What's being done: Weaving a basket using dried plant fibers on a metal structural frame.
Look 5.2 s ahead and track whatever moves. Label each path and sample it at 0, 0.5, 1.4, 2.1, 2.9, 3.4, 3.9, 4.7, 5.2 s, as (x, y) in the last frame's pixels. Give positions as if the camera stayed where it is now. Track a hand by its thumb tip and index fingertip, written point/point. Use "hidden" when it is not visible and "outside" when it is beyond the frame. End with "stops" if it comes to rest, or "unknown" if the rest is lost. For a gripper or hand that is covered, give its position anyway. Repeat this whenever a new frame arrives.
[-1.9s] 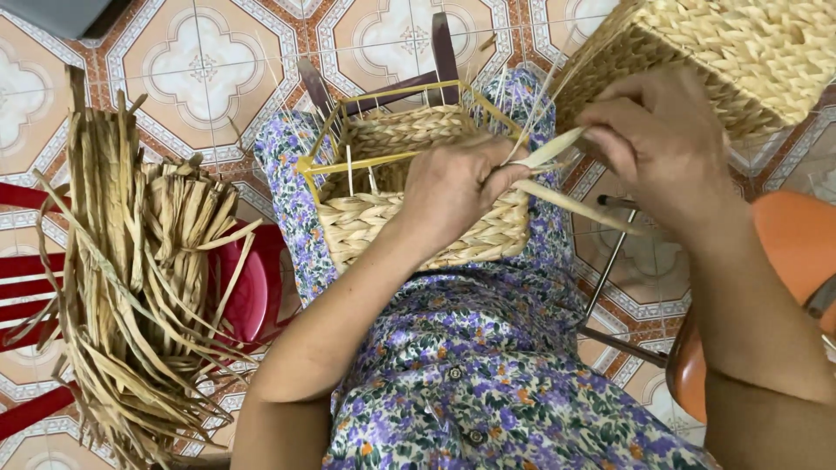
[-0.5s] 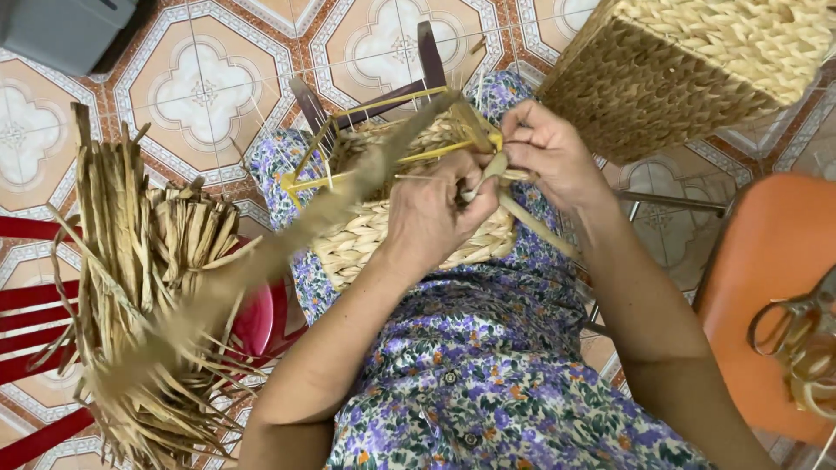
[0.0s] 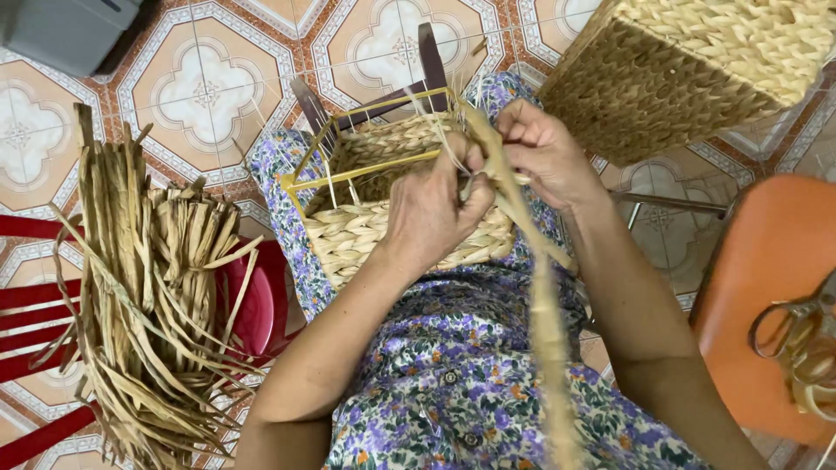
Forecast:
partly woven basket on yellow metal frame: (400, 198) (403, 199) (412, 193) (396, 192) (395, 194) (415, 168) (448, 155) (419, 149) (425, 148)
dried fiber weaving strand: (546, 242) (546, 242) (546, 242) (546, 242) (496, 172) (472, 137) (474, 173) (474, 173) (481, 187)
long dried fiber weaving strand: (538, 268) (436, 221) (585, 139) (635, 128) (511, 79) (417, 41) (413, 131) (296, 167) (365, 214)
left hand: (486, 182)/(466, 166) (445, 153)/(443, 145) (400, 148)/(393, 130) (491, 164)/(500, 136) (502, 144)/(510, 129) (330, 115)/(297, 106) (349, 159)/(336, 126) (303, 176)/(313, 138) (320, 160)/(317, 153)
right hand: (494, 149)/(497, 132) (573, 143)/(569, 129) (632, 148)/(623, 142) (538, 217)/(543, 153) (527, 144)/(527, 147) (559, 116)/(570, 83) (584, 106)/(565, 112) (506, 117)/(536, 86) (364, 169)/(351, 153)

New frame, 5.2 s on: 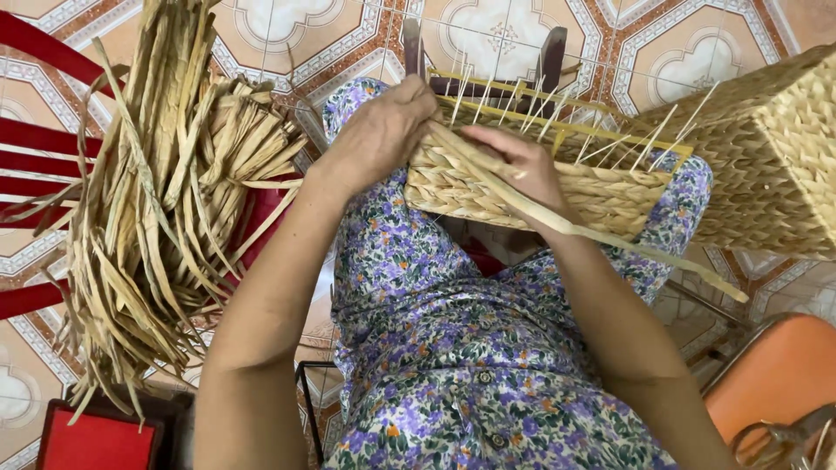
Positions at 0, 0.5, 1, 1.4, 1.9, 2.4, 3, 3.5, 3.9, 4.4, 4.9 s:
dried fiber weaving strand: (575, 228) (515, 118) (492, 141) (498, 152) hidden hidden (520, 168) (618, 186) (631, 193) (655, 207) (653, 209)
long dried fiber weaving strand: (453, 203) (506, 284) (556, 277) (607, 185) (591, 137) (593, 119) (522, 153) (511, 150) (503, 125) hidden hidden
left hand: (428, 128)/(429, 119) (451, 122)/(449, 114) (454, 108)/(466, 103) (471, 138)/(474, 127) (458, 113)/(462, 121) (456, 109)/(459, 110) (481, 115)/(486, 127) (481, 129)/(485, 133) (486, 135)/(484, 136) (511, 140)/(515, 131) (565, 362)/(647, 355)
right hand: (471, 158)/(464, 136) (455, 153)/(455, 150) (510, 151)/(521, 139) (524, 153)/(520, 146) (490, 125)/(490, 125) (476, 147)/(475, 149) (555, 172)/(570, 169) (529, 170)/(529, 164) (509, 146)/(506, 129) (516, 147)/(533, 137) (527, 147)/(534, 140)

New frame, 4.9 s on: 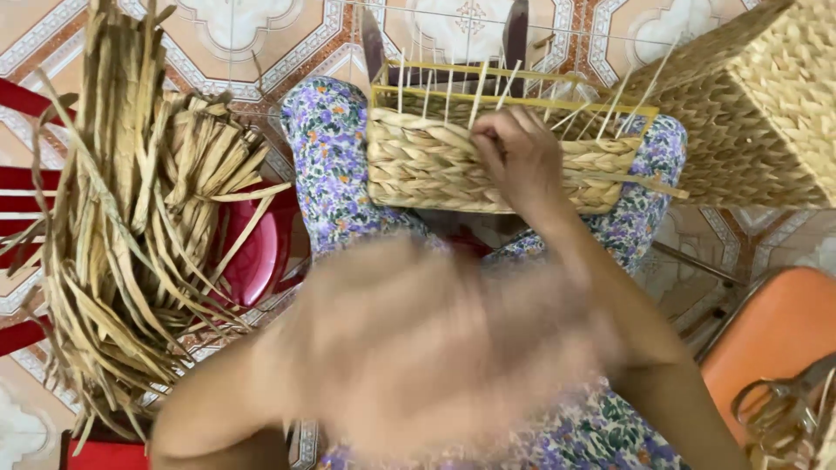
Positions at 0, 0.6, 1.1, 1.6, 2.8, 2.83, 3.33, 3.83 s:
partly woven basket on yellow metal frame: (503, 146) (490, 147) (491, 147) (491, 152) (482, 153) stops
dried fiber weaving strand: (614, 178) (601, 175) (591, 174) (591, 175) (594, 185) stops
pale dried fiber strand: hidden hidden hidden hidden (70, 143) (70, 143) (75, 158) (34, 113)
left hand: (497, 357)/(571, 340) (486, 400)/(532, 381) (421, 361)/(439, 336) outside (131, 169)/(129, 175) (131, 169)/(127, 174) (136, 176)/(125, 174) (46, 141)/(45, 134)
right hand: (480, 133)/(485, 125) (463, 134)/(469, 130) (462, 126)/(468, 123) (460, 129)/(467, 126) (486, 141)/(482, 134) (486, 142)/(482, 134) (488, 142)/(483, 135) (489, 131)/(484, 123)

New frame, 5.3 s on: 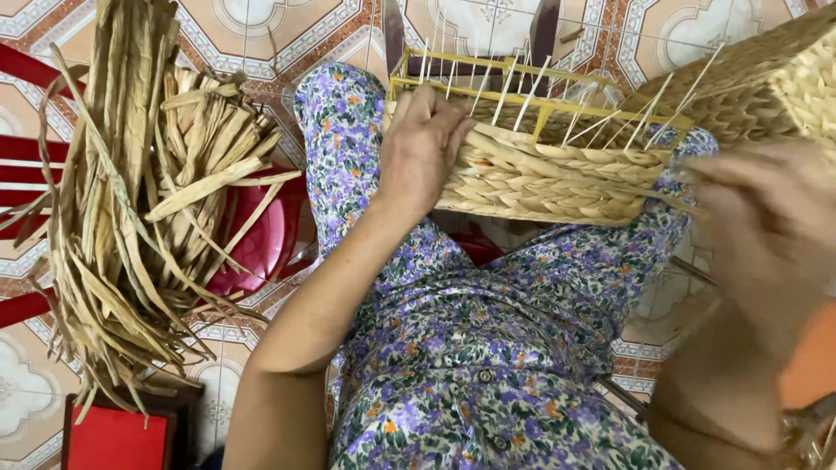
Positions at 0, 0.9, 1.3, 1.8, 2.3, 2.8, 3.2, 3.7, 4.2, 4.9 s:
dried fiber weaving strand: (601, 185) (618, 201) hidden hidden hidden hidden hidden hidden hidden hidden
pale dried fiber strand: (575, 163) (598, 169) (503, 167) (571, 75) (543, 139) (603, 149) (617, 150) (650, 197) (526, 175) (526, 186)
left hand: (468, 124)/(467, 108) (456, 141)/(449, 132) (466, 122)/(469, 114) (469, 129)/(465, 119) (480, 132)/(484, 135) (472, 112)/(470, 110) (484, 116)/(487, 104) (498, 133)/(487, 125) (506, 128)/(505, 130) (519, 132)/(517, 110)
right hand: (640, 170)/(635, 142) (464, 139)/(476, 130) (513, 177)/(524, 167) (510, 125)/(510, 97) (529, 152)/(540, 124) (517, 174)/(539, 159) (506, 166)/(520, 156) (533, 148)/(538, 123) (524, 148)/(532, 140) (526, 186)/(539, 176)

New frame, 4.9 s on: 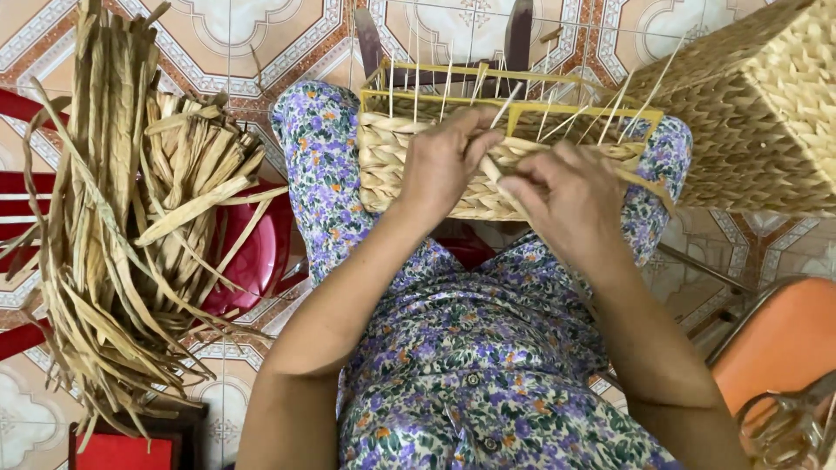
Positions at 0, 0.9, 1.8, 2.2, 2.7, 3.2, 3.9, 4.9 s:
pale dried fiber strand: (507, 185) (565, 185) (584, 211) (583, 210) (573, 197) (557, 203) (528, 175) (576, 209)
left hand: (496, 132)/(493, 110) (498, 156)/(494, 141) (507, 152)/(510, 142) (514, 141)/(526, 115) (528, 143)/(522, 119) (511, 134)/(505, 118) (530, 220)/(546, 209) (510, 151)/(507, 144)
right hand: (509, 184)/(521, 173) (536, 112)/(519, 109) (523, 114)/(505, 104) (539, 109)/(519, 104) (689, 0)/outside (532, 190)/(532, 171) (526, 193)/(529, 158) (657, 194)/(652, 173)

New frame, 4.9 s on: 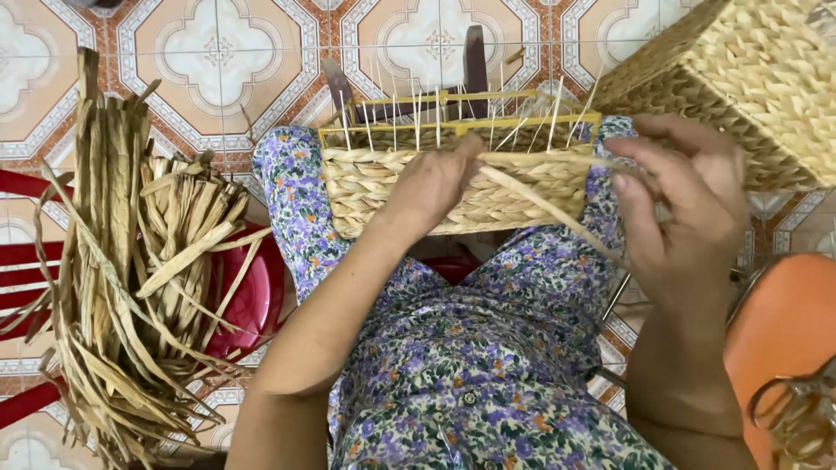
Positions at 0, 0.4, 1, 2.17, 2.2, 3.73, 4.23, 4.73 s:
partly woven basket on yellow metal frame: (457, 170) (462, 166) (458, 165) (458, 168) (457, 169) (432, 182) stops
pale dried fiber strand: (549, 209) (508, 187) (526, 227) (564, 84) (581, 95) hidden hidden hidden
brown dried fiber strand: hidden hidden hidden hidden hidden (69, 206) (48, 238) outside
left hand: (476, 161)/(474, 154) (481, 168)/(477, 154) (483, 139)/(489, 135) (500, 140)/(495, 148) (499, 140)/(496, 150) (79, 217)/(102, 212) unknown
right hand: (603, 187)/(594, 168) (499, 151)/(499, 144) (506, 164)/(508, 143) (510, 153)/(510, 149) (508, 158)/(511, 155) (643, 166)/(636, 160) (594, 172)/(590, 167) (542, 171)/(536, 153)

